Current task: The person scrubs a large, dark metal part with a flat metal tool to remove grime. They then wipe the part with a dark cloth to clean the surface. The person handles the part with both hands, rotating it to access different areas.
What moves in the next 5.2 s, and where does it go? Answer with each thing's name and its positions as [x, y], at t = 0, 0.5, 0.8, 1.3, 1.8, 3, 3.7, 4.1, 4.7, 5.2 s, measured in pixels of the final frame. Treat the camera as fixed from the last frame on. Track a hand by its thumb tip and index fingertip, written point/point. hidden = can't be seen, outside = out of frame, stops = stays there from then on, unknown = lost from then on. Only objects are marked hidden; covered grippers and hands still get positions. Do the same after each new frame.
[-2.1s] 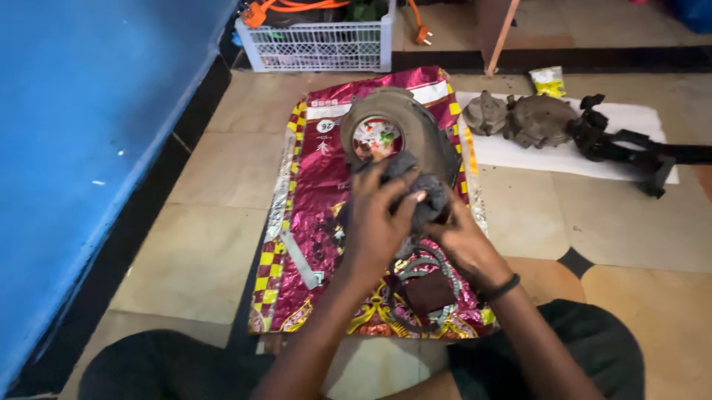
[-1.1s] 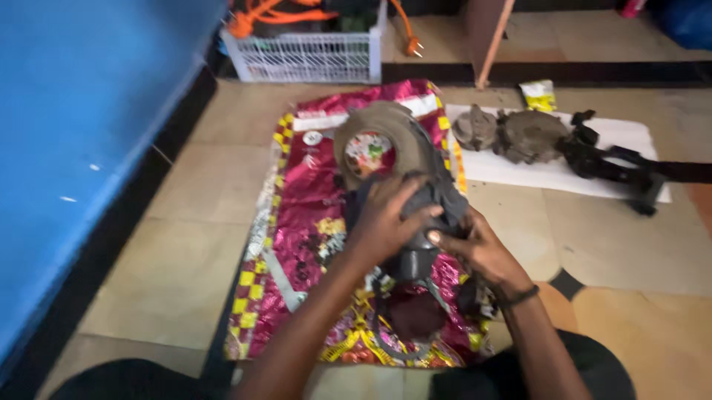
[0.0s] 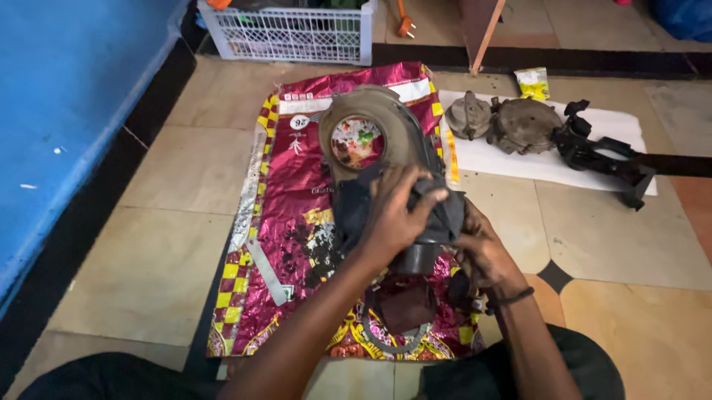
large dark engine cover with round opening: [395, 172] [389, 177] [393, 183] [393, 188] [401, 185] [402, 188] [399, 185] [403, 186] [400, 181] [394, 184]
dark grey cloth: [384, 209] [335, 205] [327, 252] [343, 248] [345, 240] [354, 241] [335, 258] [308, 228] [333, 259] [325, 256]
left hand: [441, 196]/[426, 177] [312, 167]/[303, 163] [376, 236]/[353, 206] [366, 266]/[364, 242] [351, 249]/[347, 229] [380, 239]/[343, 205] [321, 223]/[306, 200] [317, 218]/[283, 195] [318, 234]/[300, 197] [344, 263]/[307, 224]
right hand: [444, 235]/[443, 197] [412, 235]/[414, 203] [389, 258]/[393, 228] [373, 274]/[369, 229] [364, 265]/[365, 235] [372, 267]/[367, 228] [372, 269]/[369, 239] [374, 264]/[370, 231] [371, 272]/[365, 241] [381, 264]/[371, 233]

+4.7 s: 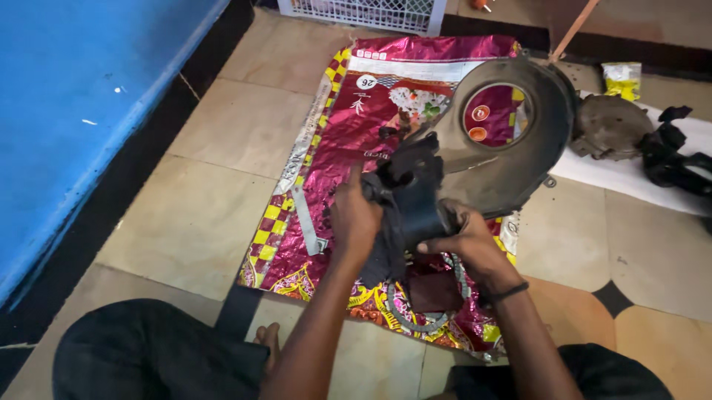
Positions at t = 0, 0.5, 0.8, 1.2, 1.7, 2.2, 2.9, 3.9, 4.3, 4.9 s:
large dark engine cover with round opening: [473, 161] [467, 163] [464, 161] [464, 163] [466, 158] [449, 155] [465, 148] [457, 148] stops
dark grey cloth: [384, 231] [387, 226] [423, 218] [395, 276] [381, 285] stops
left hand: [373, 203]/[360, 163] [403, 236]/[372, 189] [410, 267]/[397, 211] [398, 283]/[361, 236] [372, 191]/[351, 136] [331, 166]/[316, 150] [368, 157]/[370, 110] [381, 158]/[384, 151] [389, 171]/[391, 164] [394, 192]/[394, 191]
right hand: [425, 251]/[422, 219] [437, 245]/[431, 211] [443, 249]/[434, 218] [440, 243]/[436, 211] [422, 197]/[417, 181] [410, 206]/[428, 167] [413, 207]/[431, 172] stops

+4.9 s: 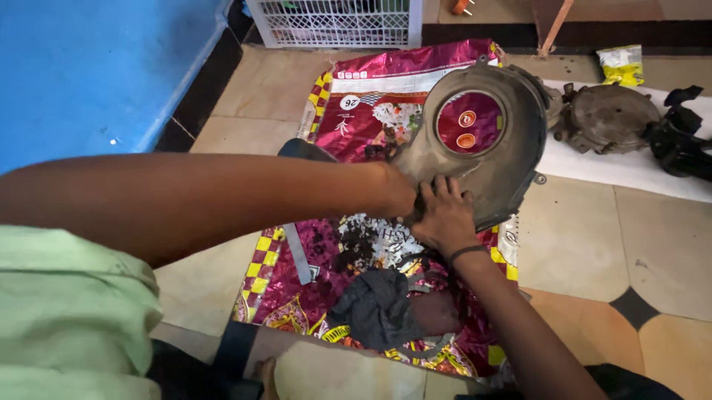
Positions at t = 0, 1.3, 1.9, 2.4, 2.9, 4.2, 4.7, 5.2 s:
large dark engine cover with round opening: [445, 164] [404, 164] [377, 162] [380, 162] [377, 160] [391, 177] stops
dark grey cloth: [376, 308] [376, 308] [376, 308] [376, 308] [376, 308] [396, 305] [420, 295] [400, 287]
left hand: [386, 212]/[387, 210] [366, 170]/[375, 184] [379, 211]/[379, 197] [407, 224]/[370, 195] [408, 222]/[368, 197] [388, 266]/[389, 257] [382, 269]/[381, 264] [336, 258]/[361, 236]
right hand: [408, 222]/[424, 189] [415, 229]/[421, 193] [453, 154]/[452, 136] [393, 209]/[411, 173] [395, 211]/[404, 177] [423, 263]/[425, 249] [458, 258]/[471, 253] [443, 239]/[440, 207]

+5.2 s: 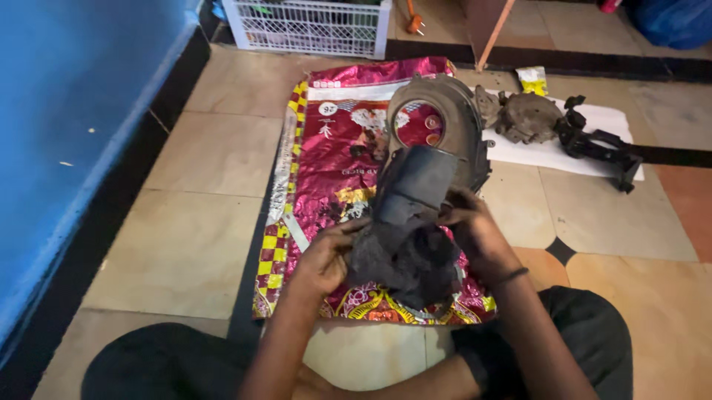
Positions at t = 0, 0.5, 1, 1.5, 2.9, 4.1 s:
large dark engine cover with round opening: [432, 156] [432, 156] [434, 166] stops
dark grey cloth: [405, 262] [395, 255] [409, 263] [401, 268] [411, 271] [385, 258]
left hand: [354, 240]/[370, 221] [348, 224]/[346, 196] [415, 235]/[390, 208] [383, 209]/[381, 216] [394, 224]/[392, 223] [398, 225]/[394, 220]
right hand: [447, 215]/[438, 192] [430, 215]/[400, 209] [424, 217]/[409, 210] [419, 232]/[414, 230] [429, 222]/[419, 226] [412, 227]/[401, 222]

